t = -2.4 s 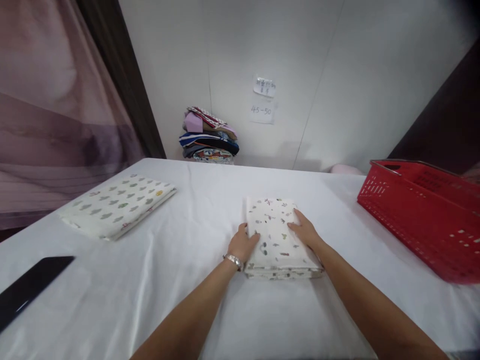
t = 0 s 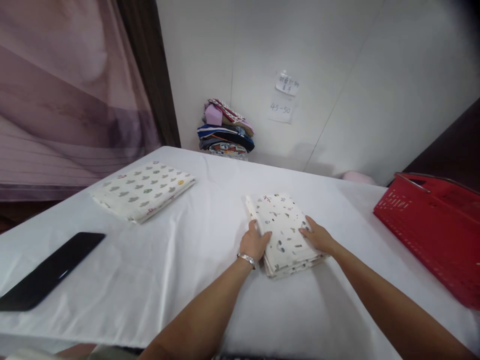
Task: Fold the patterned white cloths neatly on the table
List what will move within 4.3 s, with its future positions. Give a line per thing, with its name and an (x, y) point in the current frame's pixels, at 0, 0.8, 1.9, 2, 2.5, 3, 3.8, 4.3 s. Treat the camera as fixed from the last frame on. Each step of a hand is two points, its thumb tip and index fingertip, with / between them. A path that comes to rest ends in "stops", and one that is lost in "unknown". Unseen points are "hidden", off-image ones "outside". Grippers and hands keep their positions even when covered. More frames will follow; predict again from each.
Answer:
folded white cloth with small colorful prints: (283, 231) (289, 212) (289, 240) stops
left hand: (269, 233)/(255, 222) (251, 219)/(250, 213) (247, 258)/(249, 244) (248, 257)/(251, 243) (251, 258)/(259, 250) (255, 258)/(264, 248) (251, 247)/(265, 239) (243, 257)/(260, 247)
right hand: (302, 228)/(306, 216) (300, 246)/(292, 230) (324, 285)/(316, 266) (328, 283)/(320, 267) (332, 279)/(323, 264) (336, 276)/(322, 262) (338, 268)/(324, 256) (334, 275)/(319, 264)

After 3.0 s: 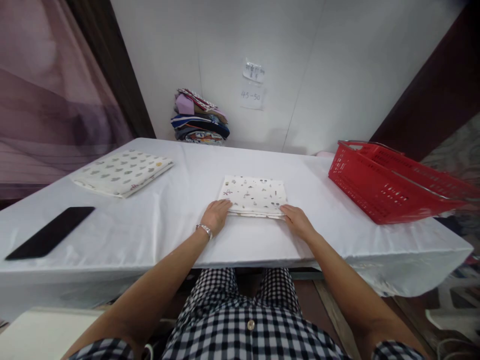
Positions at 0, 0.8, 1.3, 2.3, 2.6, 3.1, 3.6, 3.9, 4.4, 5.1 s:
left hand: (225, 211)/(233, 205) (221, 203)/(233, 197) (217, 213)/(230, 205) (244, 205)/(241, 196) (244, 205)/(241, 196) (246, 188)/(238, 181) (231, 185)/(226, 183) (230, 187)/(222, 188) (225, 191)/(218, 185) (239, 190)/(232, 182)
right hand: (286, 216)/(278, 209) (288, 210)/(279, 205) (286, 216)/(276, 211) (251, 203)/(252, 196) (256, 188)/(260, 180) unknown

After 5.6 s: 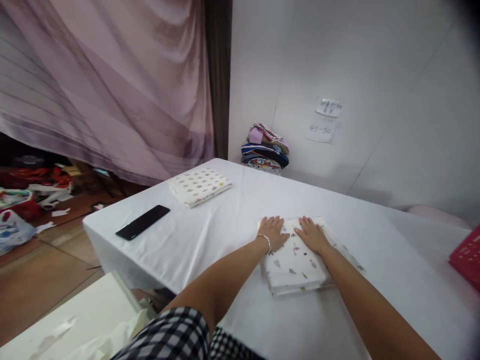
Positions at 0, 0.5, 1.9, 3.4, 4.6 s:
left hand: (289, 233)/(284, 219) (289, 234)/(282, 219) (270, 236)/(264, 232) (301, 227)/(295, 214) (300, 208)/(299, 209)

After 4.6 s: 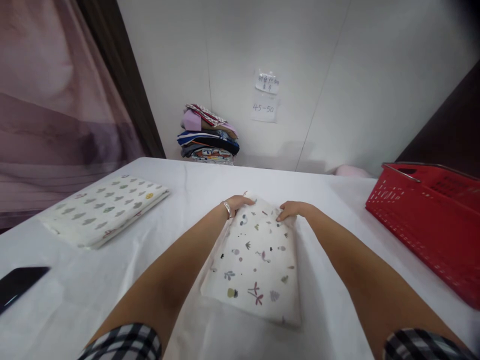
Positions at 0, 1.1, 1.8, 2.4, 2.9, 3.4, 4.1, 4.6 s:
left hand: (256, 205)/(255, 204) (219, 298)/(233, 277) (284, 282)/(281, 277) (288, 272)/(287, 277) (300, 282)/(292, 273) (290, 267)/(287, 272) (294, 276)/(291, 274) (291, 272)/(288, 268)

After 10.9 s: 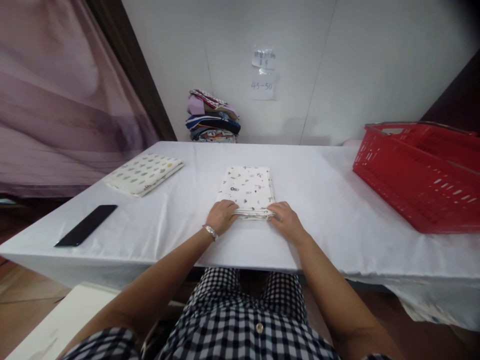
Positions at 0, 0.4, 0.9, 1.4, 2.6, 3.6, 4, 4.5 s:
left hand: (239, 214)/(240, 210) (220, 215)/(225, 211) (230, 214)/(230, 210) (259, 228)/(264, 212) (248, 203)/(247, 193) (248, 202)/(248, 193) (248, 203)/(247, 193) (252, 204)/(252, 195)
right hand: (273, 217)/(266, 210) (272, 214)/(264, 210) (272, 215)/(265, 213) (261, 208)/(254, 200) (263, 172)/(266, 174) (269, 166)/(270, 168) (270, 168)/(270, 171) (267, 177)/(269, 182)

